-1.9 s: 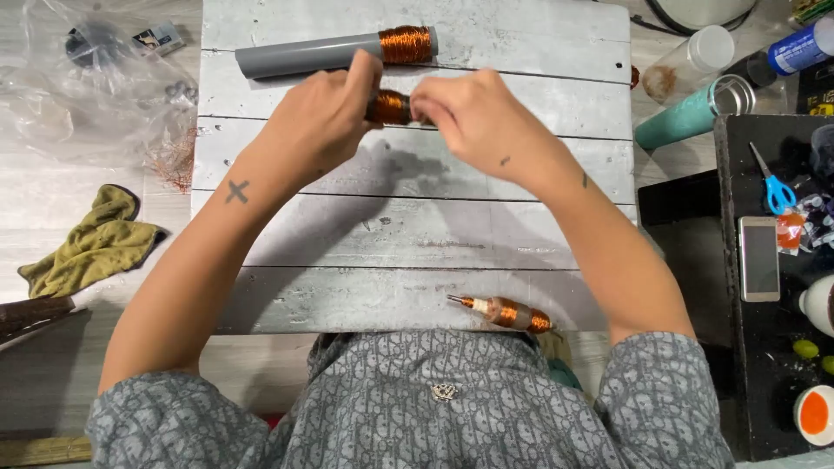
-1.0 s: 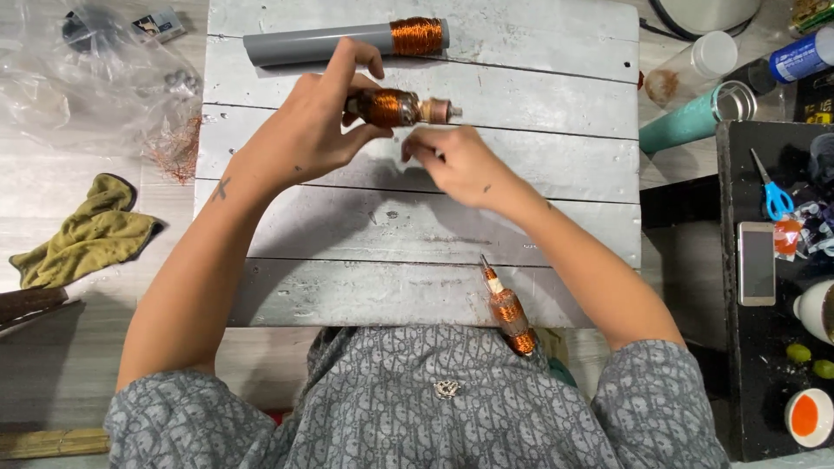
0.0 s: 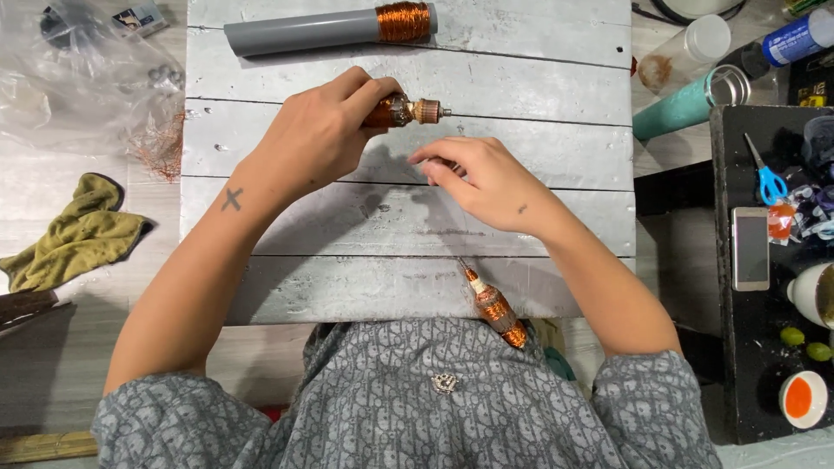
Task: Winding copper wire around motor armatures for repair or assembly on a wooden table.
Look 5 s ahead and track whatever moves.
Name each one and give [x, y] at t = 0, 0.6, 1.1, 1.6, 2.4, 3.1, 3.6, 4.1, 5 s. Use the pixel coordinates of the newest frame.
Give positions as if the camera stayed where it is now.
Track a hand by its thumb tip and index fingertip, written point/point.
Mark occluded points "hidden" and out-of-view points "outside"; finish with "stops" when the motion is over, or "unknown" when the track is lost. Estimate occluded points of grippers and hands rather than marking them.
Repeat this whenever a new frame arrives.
copper-wound armature with wide commutator: [390, 112] [351, 58] outside [368, 81] [401, 118] [410, 116] [427, 148] [428, 149] [415, 136]
copper-wound armature with white-sleeved shaft: [496, 311] [497, 296] [543, 137] [530, 60] [537, 93] stops
left hand: [384, 123]/[391, 86] [347, 79]/[354, 31] [254, 17]/outside [362, 109]/[376, 29] [385, 120]/[400, 83] [397, 122]/[405, 63] [420, 157]/[440, 102] [411, 127]/[434, 107] [389, 117]/[424, 84]
right hand: [430, 169]/[411, 162] [483, 311]/[490, 251] [528, 153]/[554, 97] [508, 81]/[533, 65] [432, 165]/[423, 158] [432, 158]/[430, 162] [444, 142]/[445, 147] [458, 120]/[442, 124] [442, 152]/[430, 165]

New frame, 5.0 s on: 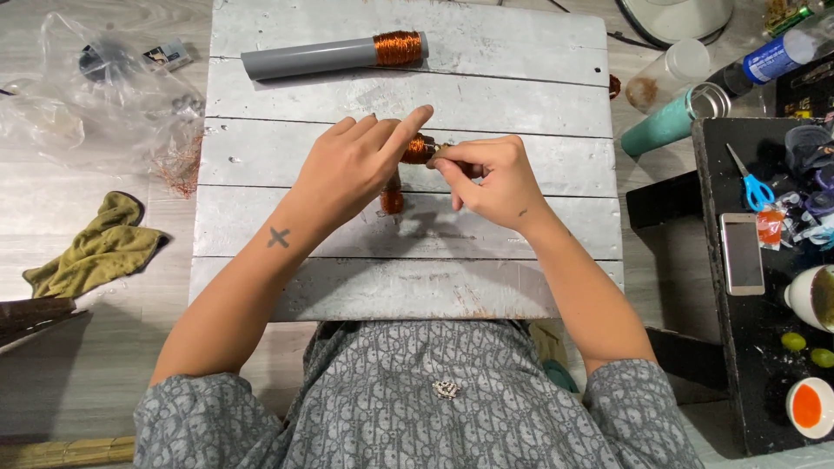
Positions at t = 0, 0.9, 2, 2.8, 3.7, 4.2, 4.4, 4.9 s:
copper-wound armature with wide commutator: [417, 150] [420, 168] [257, 34] [279, 48] [291, 58] [306, 69] [327, 82] [397, 232]
copper-wound armature with white-sleeved shaft: [392, 193] [392, 193] [393, 203] [498, 129] [524, 122] [540, 110] [542, 101] [551, 90]
left hand: [393, 133]/[424, 104] [405, 173]/[431, 144] [275, 49]/[253, 14] [292, 73]/[274, 33] [303, 82]/[290, 43] [317, 95]/[308, 56] [335, 108]/[331, 69] [389, 249]/[403, 229]
right hand: [442, 164]/[431, 176] [433, 150]/[429, 154] [417, 192]/[394, 180] [508, 127]/[496, 123] [524, 138]/[542, 99] [539, 130]/[551, 101] [544, 121]/[557, 93] [549, 103]/[565, 84]

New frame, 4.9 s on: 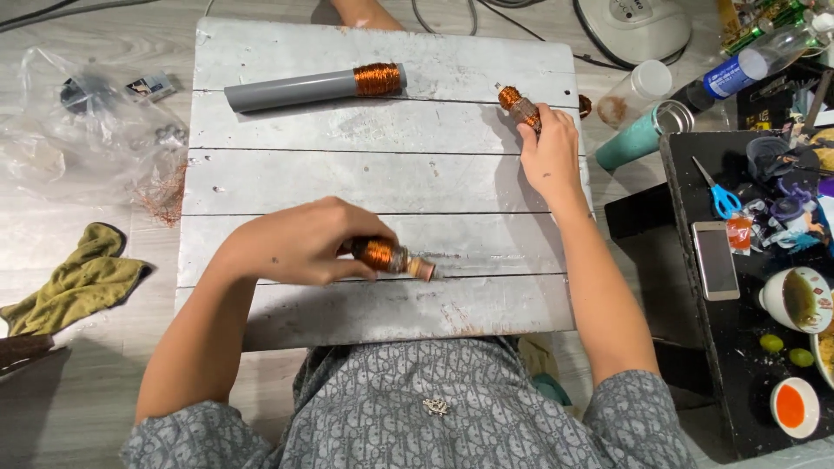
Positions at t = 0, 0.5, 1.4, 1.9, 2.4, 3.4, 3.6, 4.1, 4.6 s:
copper-wound armature with wide commutator: [380, 254] [369, 245] [412, 200] [391, 154] [426, 196] [343, 115] [324, 99] [259, 80] [318, 151]
left hand: [374, 271]/[387, 250] [360, 262]/[377, 240] [375, 191]/[412, 133] [377, 170]/[381, 120] [407, 180]/[437, 160] [347, 134]/[342, 100] [331, 121]/[320, 83] [287, 99]/[256, 54] [329, 157]/[321, 120]
right hand: [521, 124]/[535, 105] [521, 127]/[533, 103] [428, 160]/[421, 171] [406, 186]/[411, 191] [439, 147]/[434, 150] [523, 134]/[509, 105] [523, 135]/[512, 105] [522, 129]/[517, 105] [516, 119]/[531, 90]

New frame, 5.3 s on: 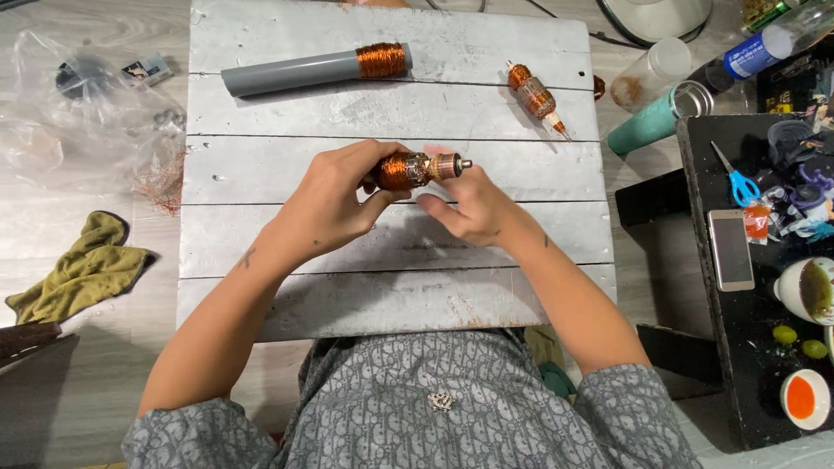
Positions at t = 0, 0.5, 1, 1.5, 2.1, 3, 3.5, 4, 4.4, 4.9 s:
copper-wound armature with wide commutator: [404, 171] [397, 170] [418, 179] [377, 132] [400, 157] [425, 185] [423, 184] [404, 166] [395, 167] [389, 159]
copper-wound armature with white-sleeved shaft: [534, 96] [534, 96] [534, 96] [534, 96] [534, 96] [534, 96] [519, 93] [490, 108] [511, 97] [511, 97]
left hand: [399, 191]/[406, 151] [367, 170]/[387, 125] [400, 177]/[418, 128] [370, 154]/[362, 92] [372, 158]/[397, 118] [419, 173]/[437, 159] [416, 184]/[425, 164] [400, 160]/[401, 139] [389, 157]/[389, 138] [401, 180]/[405, 140]
right hand: [416, 193]/[409, 191] [416, 193]/[410, 195] [432, 187]/[432, 181] [436, 169]/[424, 160] [422, 168]/[416, 174] [439, 157]/[440, 156] [531, 112]/[525, 72] [493, 117]/[503, 114] [532, 82]/[522, 79] [419, 183]/[415, 170]

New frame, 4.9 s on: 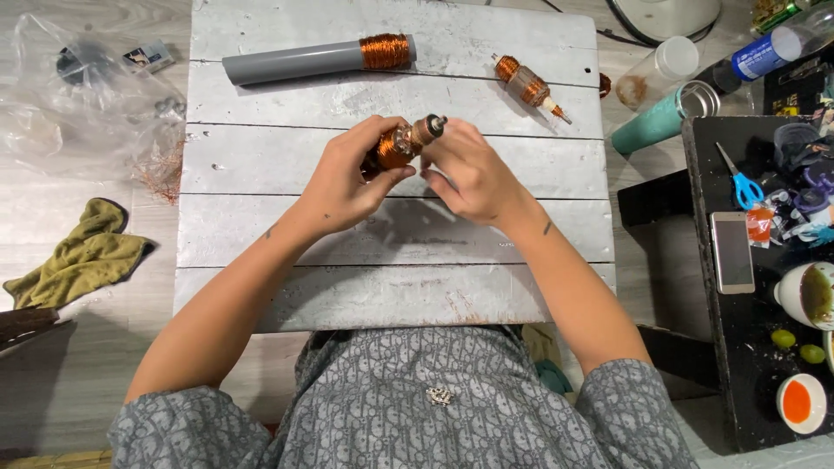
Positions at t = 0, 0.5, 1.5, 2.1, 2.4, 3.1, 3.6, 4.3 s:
copper-wound armature with wide commutator: [396, 146] [359, 112] [370, 145] [399, 181] [390, 146] [392, 172] [378, 141] [397, 184]
left hand: [407, 168]/[413, 127] [372, 134]/[359, 93] [362, 175]/[367, 142] [359, 181]/[393, 147] [384, 173]/[390, 100] [380, 196]/[395, 114] [357, 160]/[370, 107] [373, 190]/[390, 153]
right hand: [425, 172]/[421, 160] [411, 163]/[410, 168] [402, 175]/[402, 179] [429, 151]/[414, 162] [418, 177]/[417, 180] [431, 174]/[413, 156] [405, 151]/[389, 158] [422, 153]/[415, 163]

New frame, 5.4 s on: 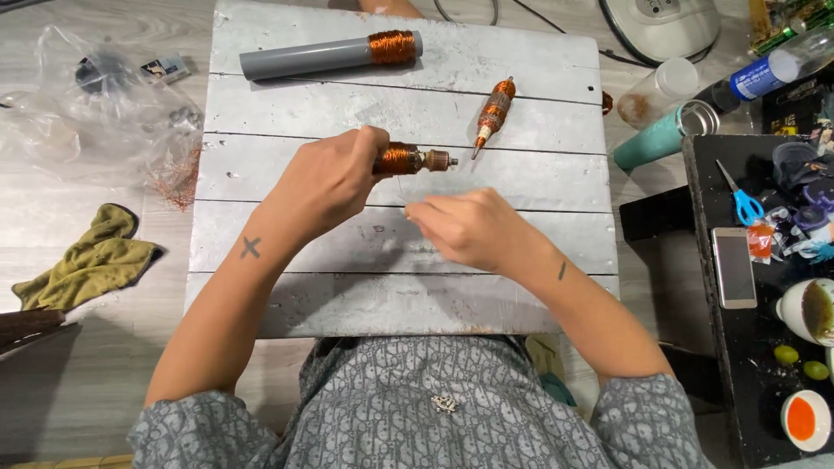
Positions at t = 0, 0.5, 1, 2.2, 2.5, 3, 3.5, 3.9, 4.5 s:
copper-wound armature with wide commutator: [397, 159] [396, 144] [411, 170] [422, 180] [404, 154] [426, 187] [443, 217] [431, 157] [425, 174]
left hand: [378, 168]/[373, 149] [387, 159]/[374, 126] [399, 180]/[396, 145] [406, 163]/[420, 158] [384, 143]/[395, 137] [410, 167]/[417, 169] [425, 193]/[437, 191] [417, 167]/[427, 130] [409, 169]/[421, 149]
right hand: [421, 211]/[415, 215] [423, 202]/[418, 200] [439, 190]/[428, 171] [441, 148]/[427, 159] [427, 200]/[417, 201] [459, 192]/[431, 183] [465, 164]/[454, 165] [453, 203]/[453, 206] [438, 188]/[437, 181]

